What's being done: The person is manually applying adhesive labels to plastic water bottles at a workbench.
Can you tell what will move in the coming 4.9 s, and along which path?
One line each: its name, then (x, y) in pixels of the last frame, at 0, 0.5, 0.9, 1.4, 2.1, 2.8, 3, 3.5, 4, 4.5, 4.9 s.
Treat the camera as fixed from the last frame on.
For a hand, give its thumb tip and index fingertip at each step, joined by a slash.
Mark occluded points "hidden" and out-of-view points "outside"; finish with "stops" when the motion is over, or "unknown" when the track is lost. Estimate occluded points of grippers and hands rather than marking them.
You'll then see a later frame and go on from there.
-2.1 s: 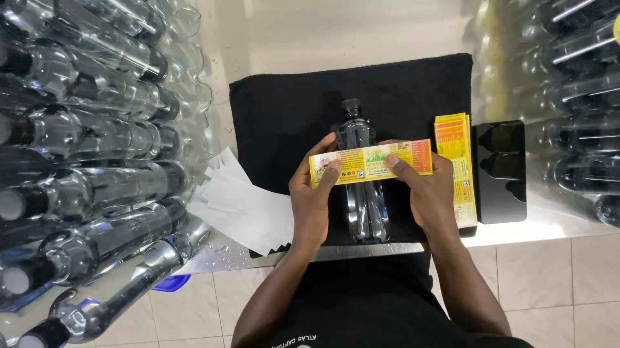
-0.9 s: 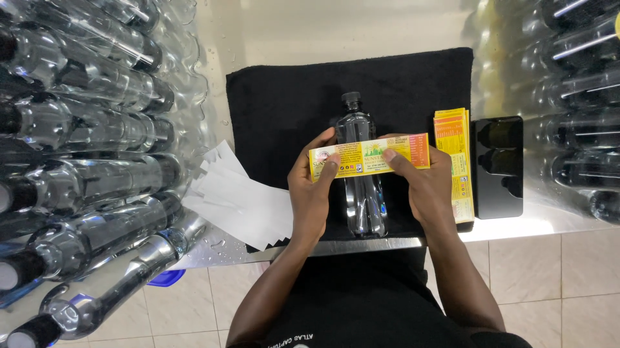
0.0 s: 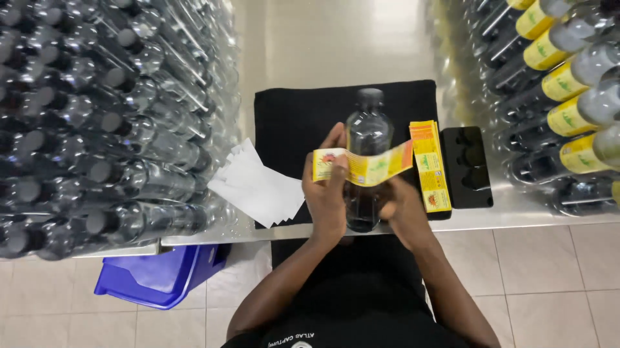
clear plastic bottle with black cap: (367, 159) (396, 171) (381, 181) (361, 186) (360, 199) (364, 192) (368, 192) (367, 192) (366, 192) (366, 196) (407, 210)
yellow adhesive label: (366, 168) (401, 189) (391, 196) (376, 196) (374, 204) (371, 202) (371, 199) (372, 195) (374, 194) (378, 202) (415, 226)
left hand: (348, 159)/(338, 148) (366, 206)/(359, 190) (351, 179)/(363, 168) (340, 174)/(357, 150) (385, 211)/(353, 148) (383, 196)/(370, 161) (402, 208)/(378, 165) (403, 208)/(382, 167) (400, 201)/(383, 167) (389, 189)/(379, 168) (438, 239)/(416, 185)
right hand: (379, 205)/(373, 166) (373, 211)/(386, 193) (359, 215)/(383, 194) (351, 220)/(374, 194) (379, 240)/(360, 220) (367, 238)/(374, 209) (368, 235)/(386, 203) (368, 230)/(398, 203) (369, 225)/(404, 203) (373, 226)/(406, 204) (397, 240)/(433, 214)

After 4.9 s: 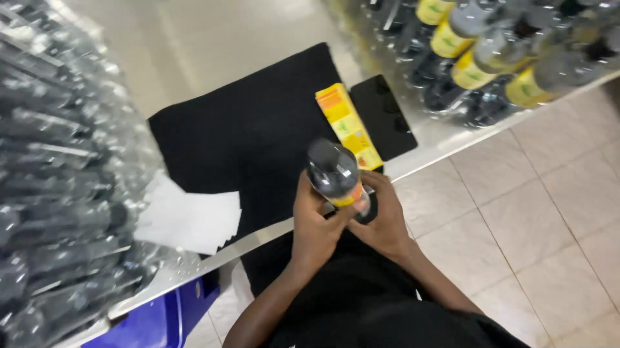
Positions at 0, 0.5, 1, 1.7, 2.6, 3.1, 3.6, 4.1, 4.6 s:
clear plastic bottle with black cap: (341, 182) (462, 160) (505, 105) (489, 107) stops
yellow adhesive label: (348, 196) (447, 161) (490, 111) (489, 105) stops
black smartphone: (384, 117) (384, 117) (384, 117) (384, 117) (382, 108) (378, 111) (358, 119) (358, 122) (362, 128)
pile of white backing papers: (187, 217) (187, 217) (187, 217) (187, 217) (175, 214) (160, 226) (165, 227) (143, 242) (146, 249)
left hand: (365, 205)/(329, 159) (460, 210)/(413, 138) (404, 197)/(361, 148) (315, 210)/(301, 184) (243, 179)/(192, 155) (220, 194)/(170, 168) (216, 193)/(169, 172) (231, 224)/(192, 191) (166, 265)/(124, 262)
right hand: (339, 214)/(364, 177) (427, 170)/(465, 160) (456, 124)/(504, 113) (422, 137)/(440, 132) (367, 135)/(388, 106) (362, 135)/(383, 113) (345, 144)/(374, 111) (343, 153)/(369, 116) (219, 245)/(205, 220)

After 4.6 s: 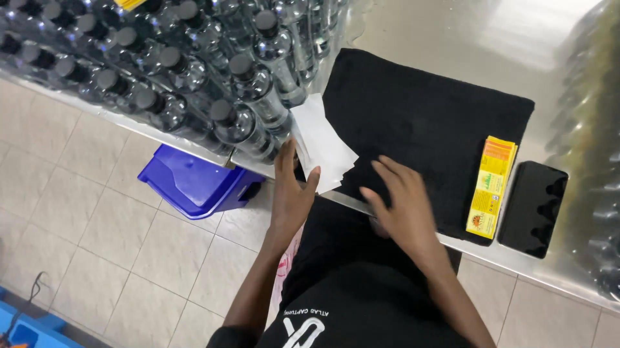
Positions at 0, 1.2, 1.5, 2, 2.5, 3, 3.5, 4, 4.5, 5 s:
clear plastic bottle with black cap: (244, 131) (244, 131) (244, 131) (310, 153) (429, 151) stops
yellow adhesive label: hidden hidden hidden hidden hidden hidden (503, 180) (503, 180) (495, 186) (485, 189)
pile of white backing papers: (321, 145) (315, 127) (312, 134) stops
left hand: (319, 168)/(291, 138) (301, 150)/(303, 138) (274, 133)/(196, 130) (351, 168)/(276, 131) (446, 142)/(428, 125) (433, 145)/(418, 124) (430, 142)/(420, 122) (432, 155)/(420, 125) (350, 232)/(349, 241) (305, 229)/(291, 224)
right hand: (366, 190)/(377, 164) (318, 174)/(319, 154) (326, 182)/(327, 160) (392, 205)/(402, 177) (427, 170)/(445, 157) (427, 158)/(453, 148) (424, 158)/(454, 142) (473, 206)/(495, 193) (480, 214)/(492, 206) (442, 311)/(452, 302)

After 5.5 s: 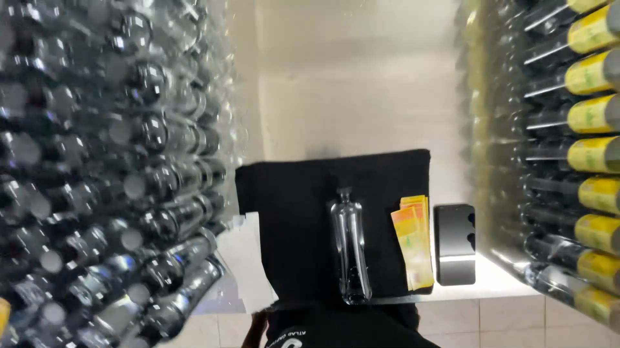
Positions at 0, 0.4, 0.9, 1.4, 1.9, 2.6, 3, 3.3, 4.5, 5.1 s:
yellow adhesive label: (413, 247) (413, 247) (413, 247) (415, 243) (391, 299) (380, 329) (388, 330) (404, 320) (404, 341) (367, 340)
white backing strip: hidden hidden hidden hidden hidden hidden hidden (378, 303) hidden (321, 324)
left hand: (272, 251)/(267, 257) (264, 243)/(256, 244) (265, 276)/(255, 266) outside outside/(350, 321) outside/(375, 341) outside/(385, 341) (369, 340)/(368, 327) outside outside/(320, 347)
right hand: (413, 284)/(416, 277) (411, 269)/(415, 268) (414, 331)/(417, 331) (404, 274)/(411, 267) (420, 338)/(421, 329) outside outside/(394, 339) (419, 347)/(417, 336) outside outside

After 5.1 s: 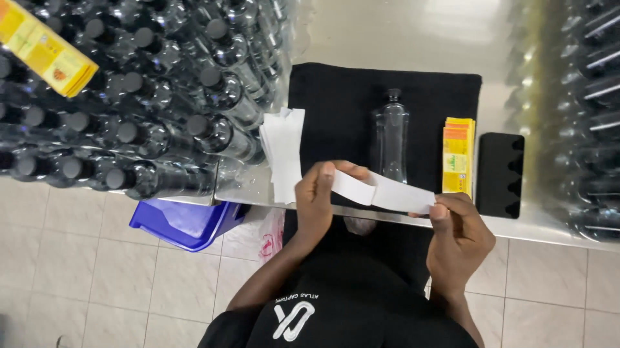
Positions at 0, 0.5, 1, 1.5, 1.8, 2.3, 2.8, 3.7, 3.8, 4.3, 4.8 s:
yellow adhesive label: (399, 195) (382, 195) (484, 195) (458, 191) (409, 172) (380, 182) (400, 171) (400, 130) stops
white backing strip: (351, 187) (376, 203) (298, 167) (270, 166) (277, 168) stops
left hand: (334, 170)/(356, 170) (366, 191)/(390, 188) (244, 159)/(262, 156) (249, 176)/(214, 171) (325, 191)/(353, 189) (357, 170)/(363, 162) (380, 170)/(377, 165) (379, 126)/(373, 115) (379, 127)/(375, 117) (375, 128)/(374, 120) (375, 131)/(374, 123)
right hand: (431, 204)/(430, 202) (390, 203)/(387, 194) (551, 218)/(538, 219) (506, 204)/(502, 203) (422, 223)/(417, 216) (429, 220)/(423, 206) (426, 179)/(419, 173) (416, 130)/(419, 134) (417, 128)/(420, 132) (417, 131)/(419, 134) (418, 134)/(419, 136)

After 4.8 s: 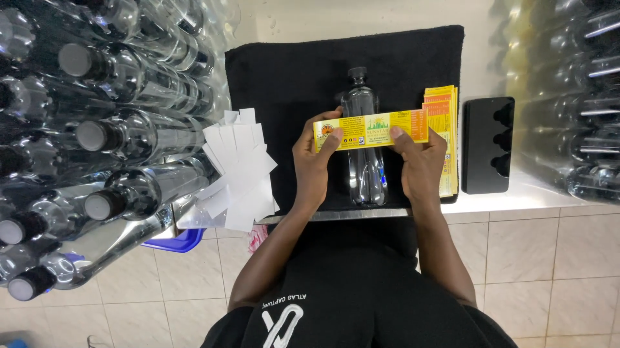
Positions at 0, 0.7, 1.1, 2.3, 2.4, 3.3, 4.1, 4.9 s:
clear plastic bottle with black cap: (363, 143) (363, 143) (365, 143) (420, 157) (413, 164) (383, 195) (385, 191) (386, 185)
yellow adhesive label: (371, 130) (370, 130) (370, 129) (425, 195) (423, 202) (399, 223) (390, 201) (388, 196)
left hand: (342, 135)/(339, 122) (340, 133)/(337, 116) (347, 133)/(341, 116) (398, 222)/(401, 207) (389, 212)/(393, 196) (344, 208)/(400, 143) (419, 234)/(404, 153) (423, 218)/(403, 148)
right hand: (393, 129)/(396, 130) (392, 129)/(395, 127) (386, 132)/(393, 126) (383, 206)/(409, 177) (377, 206)/(409, 180) (362, 220)/(402, 187) (384, 228)/(374, 202) (373, 226)/(402, 192)

